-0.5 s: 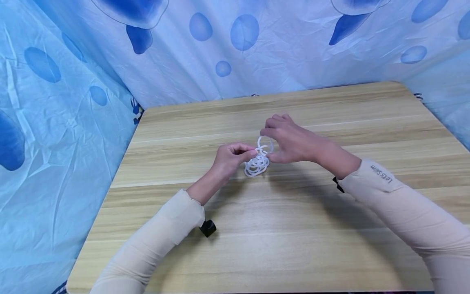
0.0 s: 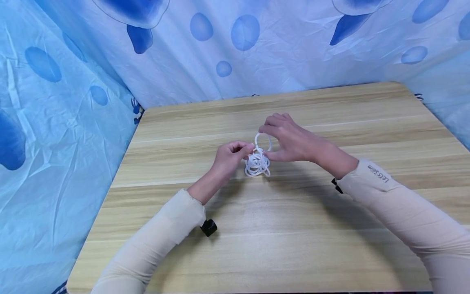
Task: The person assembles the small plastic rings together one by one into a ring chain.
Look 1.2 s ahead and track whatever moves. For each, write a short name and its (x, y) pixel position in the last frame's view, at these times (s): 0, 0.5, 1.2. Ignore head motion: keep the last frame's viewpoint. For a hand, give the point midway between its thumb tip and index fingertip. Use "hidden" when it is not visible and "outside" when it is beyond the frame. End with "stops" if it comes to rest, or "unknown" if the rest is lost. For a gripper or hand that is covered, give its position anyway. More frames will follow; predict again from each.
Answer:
white plastic ring: (263, 142) (260, 140) (230, 142)
white plastic ring: (257, 154) (255, 154) (238, 153)
left hand: (250, 148) (251, 145) (223, 146)
right hand: (258, 144) (256, 141) (284, 120)

